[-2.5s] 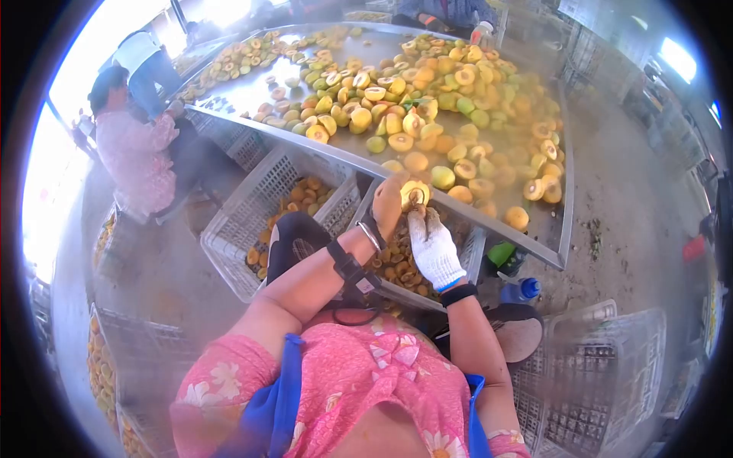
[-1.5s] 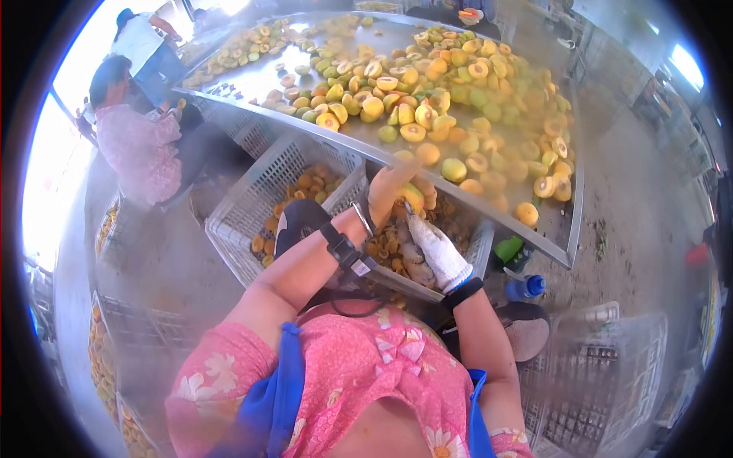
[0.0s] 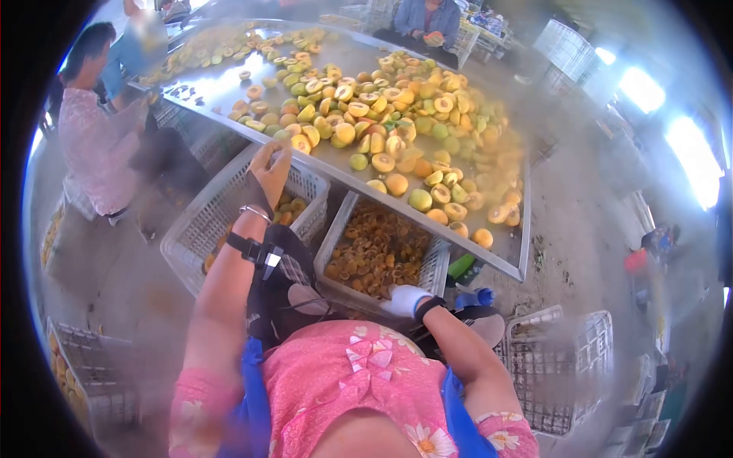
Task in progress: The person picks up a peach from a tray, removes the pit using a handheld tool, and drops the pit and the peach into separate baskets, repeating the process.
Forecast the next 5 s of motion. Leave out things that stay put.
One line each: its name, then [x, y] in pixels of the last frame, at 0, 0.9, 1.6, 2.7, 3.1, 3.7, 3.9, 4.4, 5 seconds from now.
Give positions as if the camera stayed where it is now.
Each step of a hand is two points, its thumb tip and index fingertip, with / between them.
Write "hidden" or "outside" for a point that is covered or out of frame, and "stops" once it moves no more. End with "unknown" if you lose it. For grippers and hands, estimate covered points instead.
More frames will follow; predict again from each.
metal loop pitting tool: hidden hidden hidden hidden [541, 195] [390, 234] [381, 236] [375, 231] [370, 253]
yellow peach half: hidden hidden hidden hidden hidden [365, 194] [368, 212] [371, 216] [378, 239]
left hand: [286, 151]/[285, 144] [317, 127]/[310, 131] [321, 128]/[315, 130] [316, 127]/[313, 127] [347, 160]/[365, 146] [350, 183]/[368, 174] [353, 197]/[375, 191] [358, 202]/[374, 202] [379, 205]/[394, 238]
right hand: [378, 304]/[390, 297] [477, 109]/[482, 106] [411, 115]/[411, 113] [469, 142]/[470, 129] [531, 205]/[529, 188] [392, 247]/[388, 246] [378, 244]/[382, 234] [363, 260]/[373, 235] [373, 254]/[361, 265]

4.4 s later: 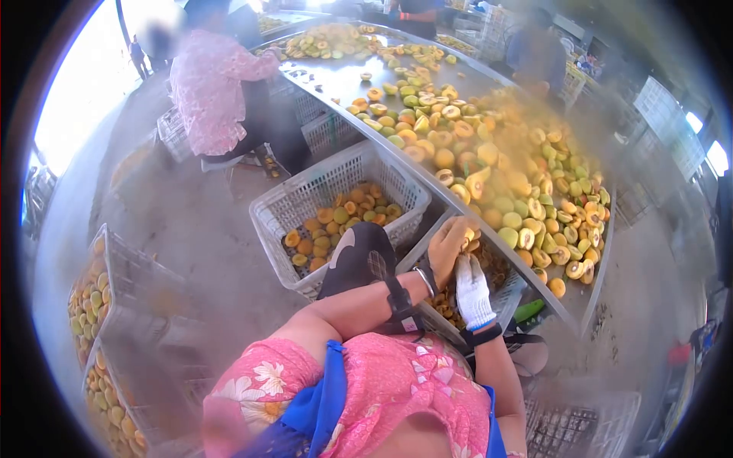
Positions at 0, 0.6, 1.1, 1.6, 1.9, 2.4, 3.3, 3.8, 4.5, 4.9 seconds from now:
metal loop pitting tool: [466, 252] [457, 269] [475, 274] [478, 270] [484, 262] [475, 245] [461, 265] [464, 270] [482, 265] [477, 263]
yellow peach half: [468, 236] [469, 258] hidden hidden hidden hidden hidden hidden hidden hidden
yellow peach half: hidden hidden hidden hidden [483, 183] [467, 226] [469, 251] [475, 261] hidden hidden
left hand: [460, 219]/[474, 224] [479, 227]/[483, 262] [406, 171]/[405, 165] [472, 200]/[461, 191] [480, 188]/[468, 180] [461, 202]/[478, 209] [477, 222]/[480, 251] [489, 234]/[488, 263] [427, 164]/[421, 159] [457, 179]/[450, 167]
right hand: [448, 275]/[463, 254] [460, 271]/[445, 279] [484, 275]/[468, 284] [488, 271]/[472, 278] [489, 267]/[472, 273] [470, 256]/[468, 254] [461, 271]/[451, 275] [470, 268]/[456, 282] [491, 267]/[477, 273] [485, 266]/[467, 274]

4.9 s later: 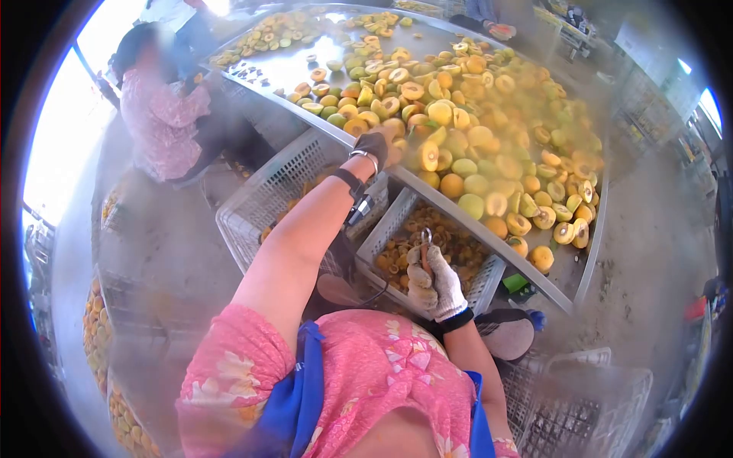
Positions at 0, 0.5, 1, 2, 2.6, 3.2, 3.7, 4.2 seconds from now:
metal loop pitting tool: [426, 244] [413, 228] [414, 234] [406, 254] [432, 245] [429, 237] [425, 228] [419, 239]
yellow peach half: [395, 150] [401, 200] [409, 220] [411, 244] hidden hidden hidden hidden
yellow peach half: [429, 155] [429, 155] [429, 155] [429, 155] [429, 155] [419, 156] [419, 215] [419, 224]
left hand: [403, 148]/[396, 136] [394, 180]/[414, 182] [404, 198]/[419, 205] [419, 207]/[425, 245] [367, 141]/[362, 129] [423, 154]/[423, 138] [422, 212]/[422, 196] [404, 196]/[427, 207]
right hand: [437, 246]/[416, 258] [410, 238]/[408, 246] [406, 245]/[412, 238] [412, 257]/[397, 275] [442, 247]/[425, 255] [432, 243]/[418, 253] [418, 237]/[419, 235] [409, 249]/[412, 241]

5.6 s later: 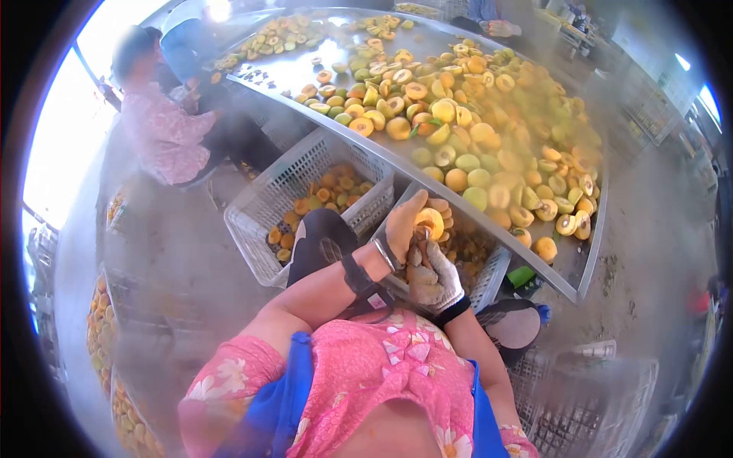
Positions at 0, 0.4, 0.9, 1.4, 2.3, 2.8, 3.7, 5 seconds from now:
metal loop pitting tool: [423, 242] [428, 244] [419, 253] [420, 240] [424, 210] [422, 224] [421, 241] [460, 213]
yellow peach half: [428, 223] [399, 189] hidden hidden hidden hidden hidden hidden
yellow peach half: hidden hidden [399, 126] [404, 124] [413, 200] [420, 211] [399, 192] hidden
left hand: [422, 192]/[442, 206] [384, 162]/[406, 168] [402, 137]/[398, 118] [409, 131]/[402, 116] [400, 179]/[422, 176] [413, 182]/[430, 192] [380, 160]/[401, 173] [437, 133]/[450, 131]
right hand: [435, 243]/[418, 251] [443, 245]/[422, 256] [415, 252]/[410, 265] [413, 276]/[425, 277] [420, 219]/[419, 219] [415, 234]/[415, 231] [436, 242]/[415, 256] [463, 219]/[447, 226]

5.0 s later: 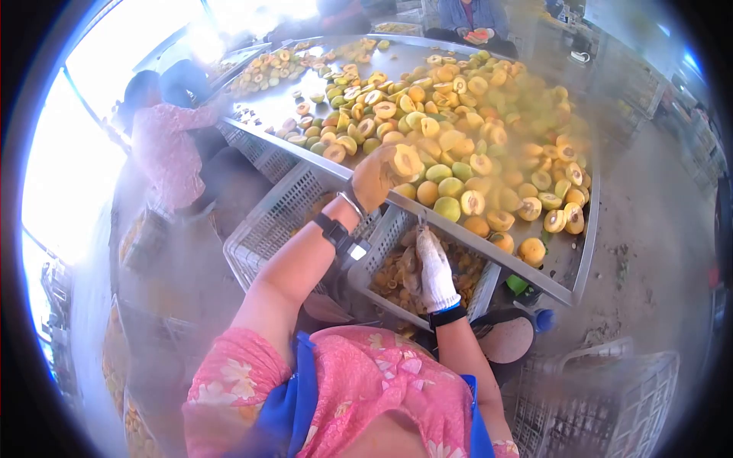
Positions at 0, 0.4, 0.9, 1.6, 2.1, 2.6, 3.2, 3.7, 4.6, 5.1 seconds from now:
metal loop pitting tool: [423, 226] [410, 233] [398, 235] [384, 253] [388, 251] [409, 253] [408, 248] [405, 246] [399, 242] [384, 255]
yellow peach half: [405, 161] [402, 217] [395, 223] [390, 241] [393, 229] hidden hidden hidden hidden hidden
yellow peach half: hidden hidden hidden hidden hidden hidden hidden [373, 177] [392, 229] [385, 239]
peach pit: hidden hidden hidden hidden [388, 240] [410, 245] [409, 241] hidden hidden hidden
left hand: [391, 149]/[407, 144] [390, 203]/[409, 199] [380, 201]/[402, 203] [396, 209]/[406, 241] [380, 194]/[407, 211] [357, 141]/[354, 128] [420, 139]/[436, 121] [356, 160]/[378, 156] [377, 213]/[395, 209] [376, 204]/[400, 230]
right hand: [426, 232]/[411, 240] [407, 243]/[405, 246] [394, 245]/[394, 243] [387, 255]/[375, 270] [404, 251]/[385, 266] [411, 252]/[398, 264] [407, 251]/[398, 262] [397, 303]/[410, 304] [391, 252]/[390, 255] [386, 258]/[379, 267]

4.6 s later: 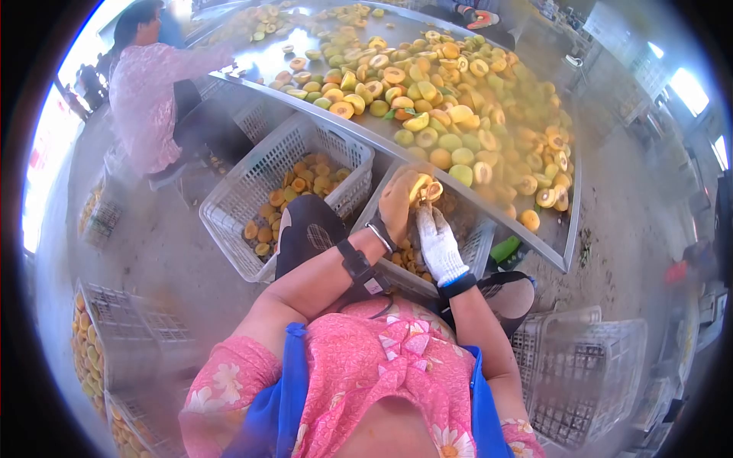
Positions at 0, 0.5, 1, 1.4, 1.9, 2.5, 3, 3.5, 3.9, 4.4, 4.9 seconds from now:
metal loop pitting tool: [425, 203] [416, 214] [414, 225] [412, 228] [414, 229] [413, 224] [405, 222] [407, 218] [415, 227] [416, 211] [416, 190]
yellow peach half: [423, 189] [421, 198] [422, 214] [417, 216] [420, 217] [414, 203] hidden hidden hidden hidden hidden
yellow peach half: hidden hidden hidden hidden hidden hidden hidden [422, 118] [415, 112] [390, 154] [401, 177]
left hand: [410, 172]/[426, 170] [417, 163]/[435, 190] [433, 185]/[435, 217] [426, 188]/[431, 222] [428, 190]/[435, 220] [407, 174]/[428, 190] [336, 127]/[336, 117] [428, 131]/[421, 112] [405, 108]/[411, 102] [380, 138]/[399, 137] [384, 153]/[410, 158]
right hand: [419, 212]/[412, 215] [420, 217]/[408, 226] [422, 227]/[409, 244] [422, 231]/[411, 248] [426, 233]/[415, 249] [427, 224]/[416, 242] [412, 223]/[402, 240] [409, 219]/[401, 237] [414, 233]/[422, 235] [407, 249]/[413, 248] [412, 198]/[412, 201]

